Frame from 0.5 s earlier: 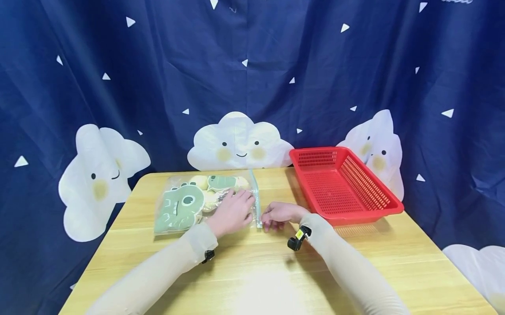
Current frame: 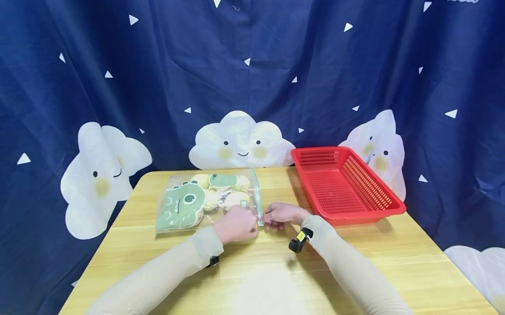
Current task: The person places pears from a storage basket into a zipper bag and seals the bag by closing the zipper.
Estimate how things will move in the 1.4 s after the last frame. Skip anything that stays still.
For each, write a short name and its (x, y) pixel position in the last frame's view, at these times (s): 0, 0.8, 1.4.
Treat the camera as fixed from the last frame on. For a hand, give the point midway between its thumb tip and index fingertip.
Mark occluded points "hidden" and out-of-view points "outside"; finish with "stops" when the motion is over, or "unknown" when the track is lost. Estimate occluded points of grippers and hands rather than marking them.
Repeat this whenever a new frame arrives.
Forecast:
right hand: (262, 226) (259, 215) (254, 200)

